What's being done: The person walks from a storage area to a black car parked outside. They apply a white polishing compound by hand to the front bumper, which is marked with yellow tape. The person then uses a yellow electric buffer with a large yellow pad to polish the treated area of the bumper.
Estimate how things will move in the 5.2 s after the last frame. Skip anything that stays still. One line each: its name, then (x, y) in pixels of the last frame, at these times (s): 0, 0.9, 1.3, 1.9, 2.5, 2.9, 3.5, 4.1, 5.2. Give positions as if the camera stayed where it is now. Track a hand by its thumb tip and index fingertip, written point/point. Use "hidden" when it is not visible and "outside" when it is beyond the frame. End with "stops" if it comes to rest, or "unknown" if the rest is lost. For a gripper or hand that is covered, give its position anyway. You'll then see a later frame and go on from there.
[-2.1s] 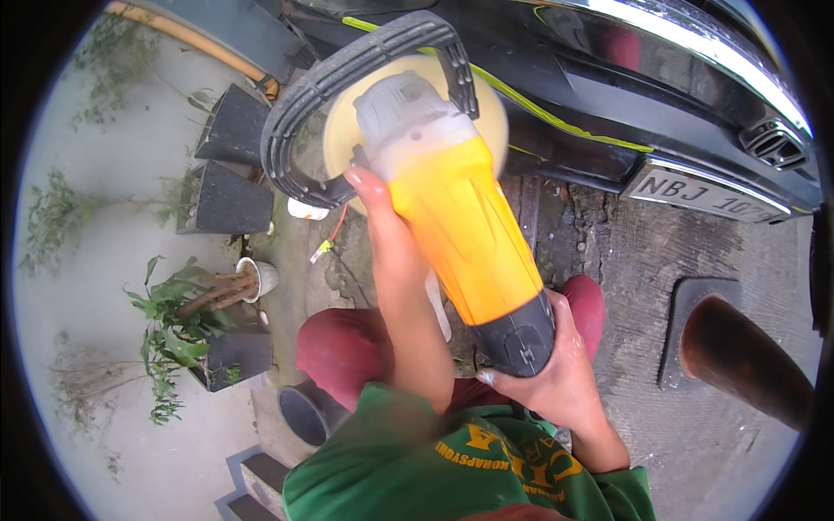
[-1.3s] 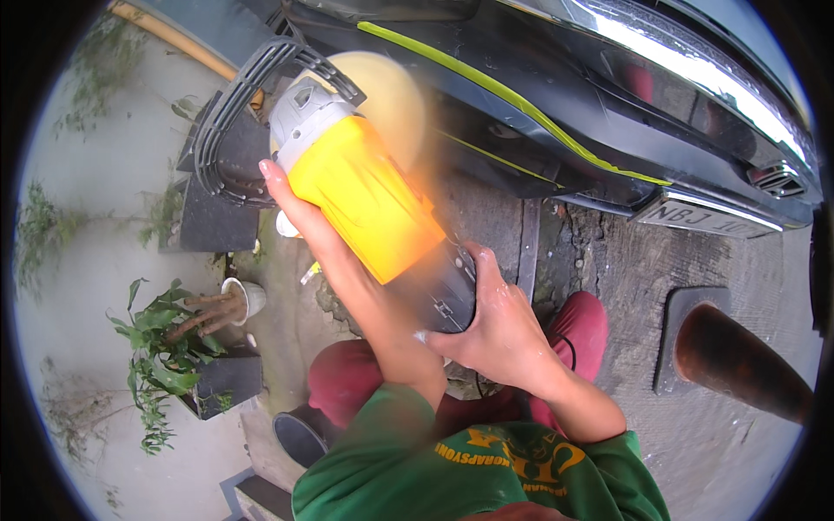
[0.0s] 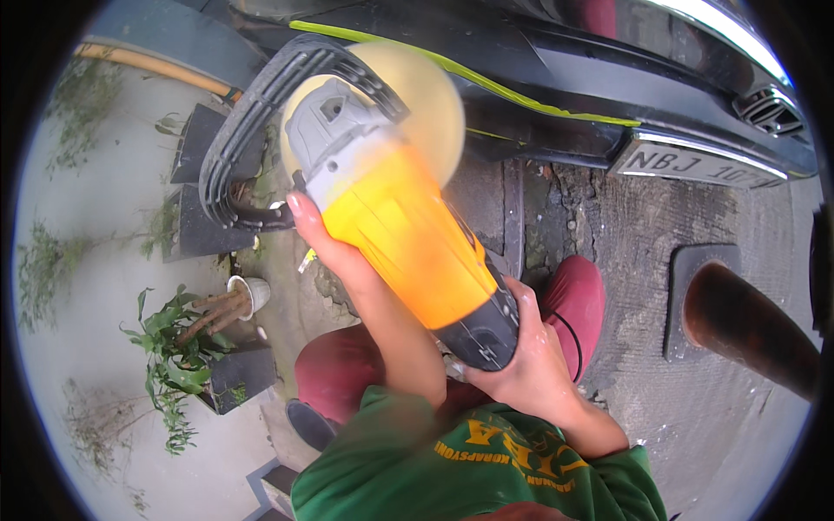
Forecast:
yellow electric buffer with round pad: (380, 195) (498, 242) (467, 223) (520, 238) (502, 224) (560, 237) (560, 246) (502, 223) (512, 220)
left hand: (277, 202)/(334, 147) (472, 277)/(491, 243) (416, 245)/(428, 193) (474, 254)/(498, 216) (451, 244)/(479, 203) (528, 254)/(557, 229) (532, 262)/(555, 230) (467, 254)/(486, 201) (509, 247)/(514, 222)
right hand: (462, 362)/(504, 276) (571, 329)/(587, 276) (560, 282)/(571, 230) (598, 291)/(614, 250) (574, 271)/(587, 231) (599, 291)/(621, 253) (613, 315)/(631, 270) (575, 254)/(578, 216) (562, 249)/(571, 219)

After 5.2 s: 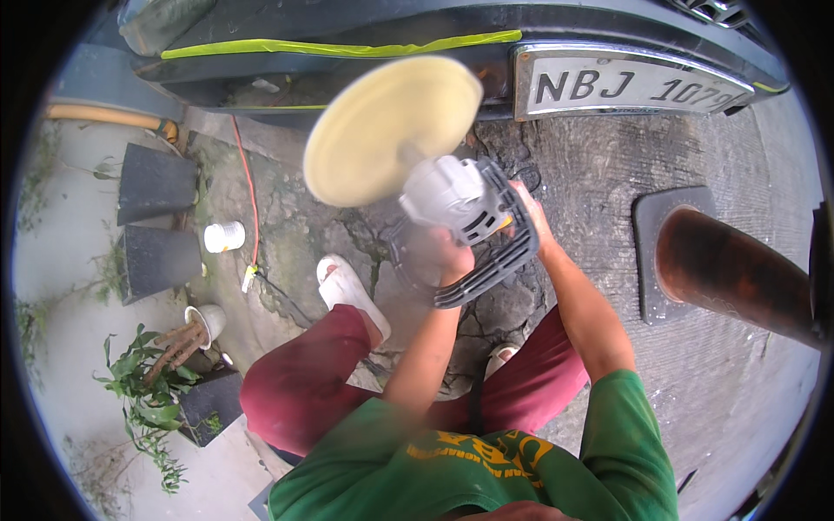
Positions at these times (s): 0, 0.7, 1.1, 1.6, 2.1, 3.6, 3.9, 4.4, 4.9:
yellow electric buffer with round pad: (443, 195) (440, 198) (475, 193) (435, 193) (480, 190) (459, 192) (467, 202) (458, 214) (444, 203)
left hand: (440, 226)/(449, 198) (400, 227)/(428, 188) (456, 222)/(454, 197) (387, 224)/(418, 176) (495, 194)/(475, 181) (391, 210)/(424, 182) (396, 222)/(434, 183) (391, 243)/(423, 196) (390, 238)/(417, 195)
right hand: (507, 220)/(512, 185) (498, 223)/(507, 185) (507, 226)/(520, 188) (510, 205)/(513, 168) (548, 196)/(548, 165) (535, 228)/(539, 184) (544, 254)/(547, 205) (563, 282)/(568, 225) (551, 281)/(552, 219)

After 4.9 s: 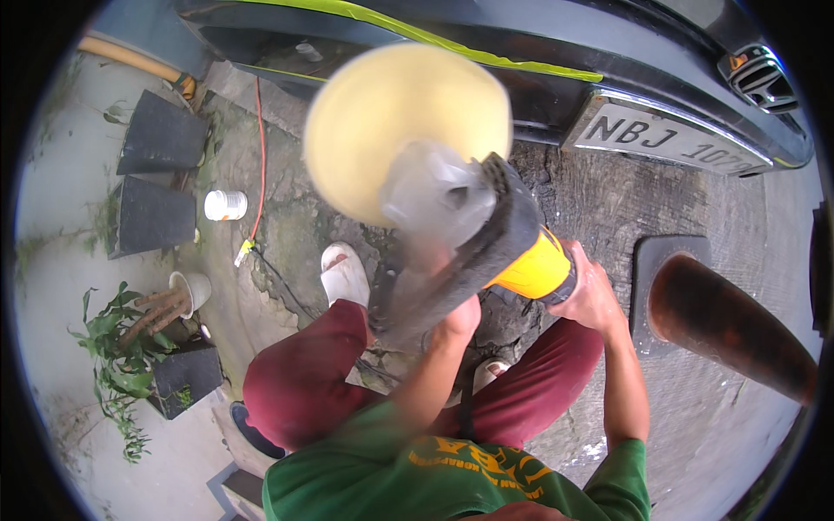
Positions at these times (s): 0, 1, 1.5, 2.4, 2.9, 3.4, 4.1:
yellow electric buffer with round pad: (463, 215) (462, 217) (390, 198) (463, 219) (387, 188) (517, 220) (329, 161)
left hand: (412, 244)/(438, 204) (413, 245)/(432, 200) (334, 220)/(364, 173) (394, 234)/(436, 195) (331, 213)/(363, 165) (461, 231)/(504, 205) (264, 178)/(293, 140)
right hand: (552, 302)/(560, 244) (557, 309)/(568, 250) (514, 259)/(523, 204) (549, 285)/(572, 239) (504, 235)/(515, 182) (573, 284)/(599, 241) (426, 231)/(448, 178)

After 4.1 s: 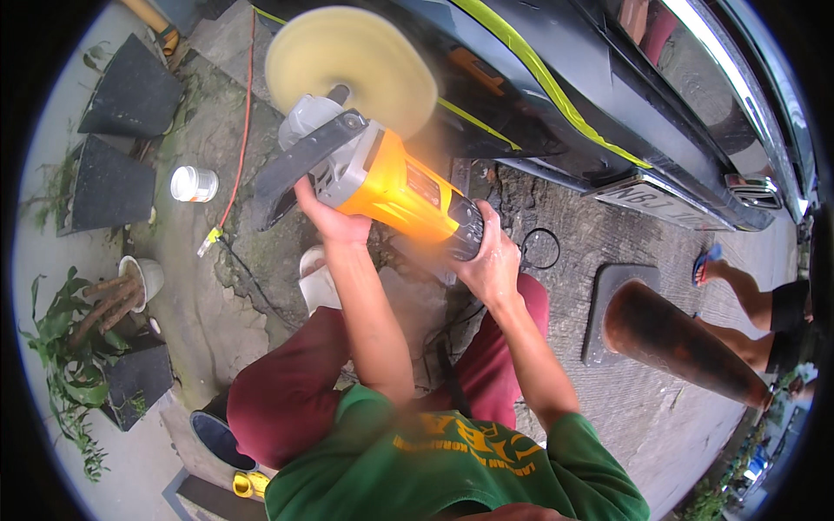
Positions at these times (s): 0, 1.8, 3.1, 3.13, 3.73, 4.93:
yellow electric buffer with round pad: (367, 163) (484, 231) (470, 238) (471, 234) (530, 256) (476, 233)
left hand: (289, 168)/(326, 129) (457, 255)/(461, 178) (471, 261)/(479, 210) (465, 261)/(477, 205) (527, 286)/(521, 258) (453, 243)/(478, 208)
right hand: (449, 249)/(482, 203) (521, 374)/(551, 304) (524, 323)/(540, 267) (521, 320)/(536, 263) (553, 347)/(577, 302) (504, 255)/(520, 221)

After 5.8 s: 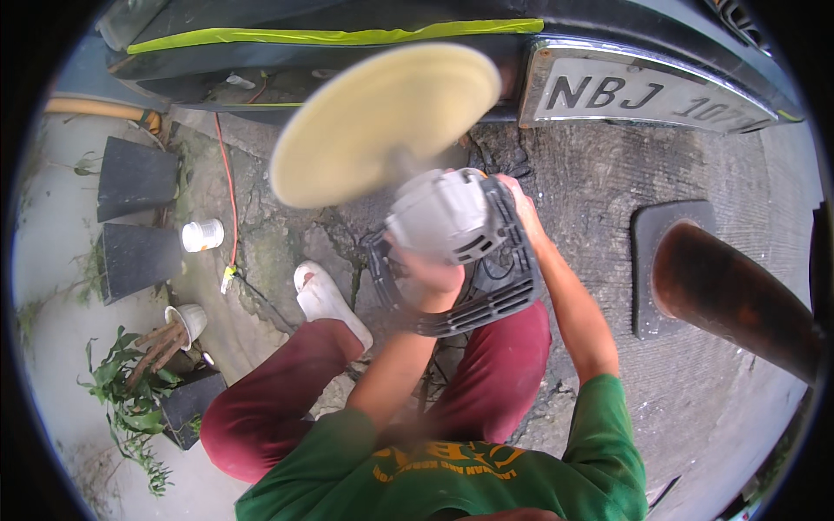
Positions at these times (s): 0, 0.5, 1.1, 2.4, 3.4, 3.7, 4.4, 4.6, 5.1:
yellow electric buffer with round pad: (440, 211) (413, 210) (464, 202) (338, 221) (325, 211) (479, 221) (275, 198) (249, 187) (336, 213)
left hand: (386, 235)/(410, 183) (435, 219)/(393, 192) (468, 217)/(455, 193) (252, 270)/(288, 190) (222, 249)/(268, 172) (427, 253)/(451, 218) (206, 237)/(234, 178) (188, 224)/(215, 170) (267, 233)/(316, 195)
right hand: (484, 217)/(493, 179) (482, 209)/(488, 170) (527, 205)/(534, 169) (501, 289)/(505, 216) (493, 323)/(506, 236) (566, 327)/(585, 261) (415, 269)/(421, 193) (383, 246)/(384, 177) (429, 342)/(461, 282)

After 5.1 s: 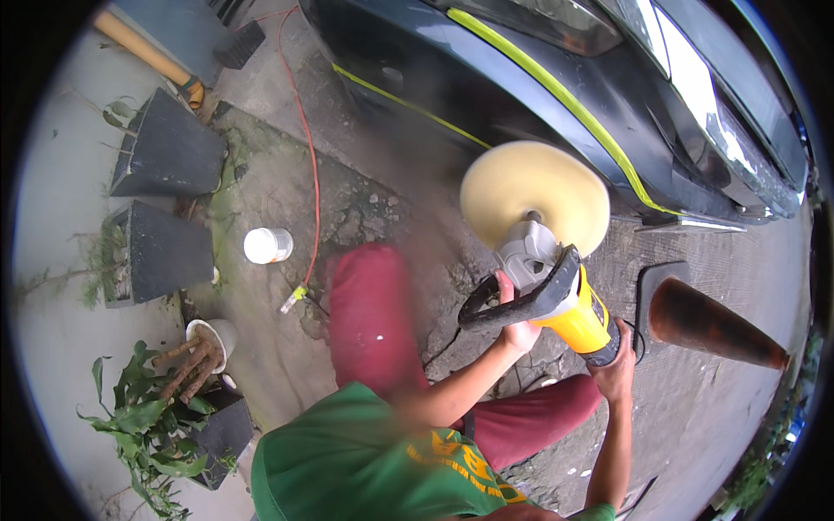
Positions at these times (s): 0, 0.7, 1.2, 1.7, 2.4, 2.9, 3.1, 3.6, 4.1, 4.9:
yellow electric buffer with round pad: (545, 267) (352, 152) (513, 259) (356, 167) (435, 191) (331, 128) (325, 149) (292, 113) (440, 192) (451, 200)
left hand: (493, 274)/(536, 253) (282, 145)/(327, 108) (460, 251)/(503, 243) (293, 171)/(332, 143) (383, 188)/(404, 180) (263, 111)/(316, 87) (262, 131)/(311, 104) (239, 102)/(283, 79) (364, 174)/(420, 162) (384, 182)/(429, 175)
right hand: (589, 349)/(617, 314) (443, 250)/(472, 201) (526, 338)/(560, 314) (426, 241)/(449, 203) (436, 270)/(479, 251) (389, 248)/(434, 209) (391, 258)/(426, 216) (356, 227)/(396, 181) (450, 296)/(496, 268) (447, 294)/(493, 270)

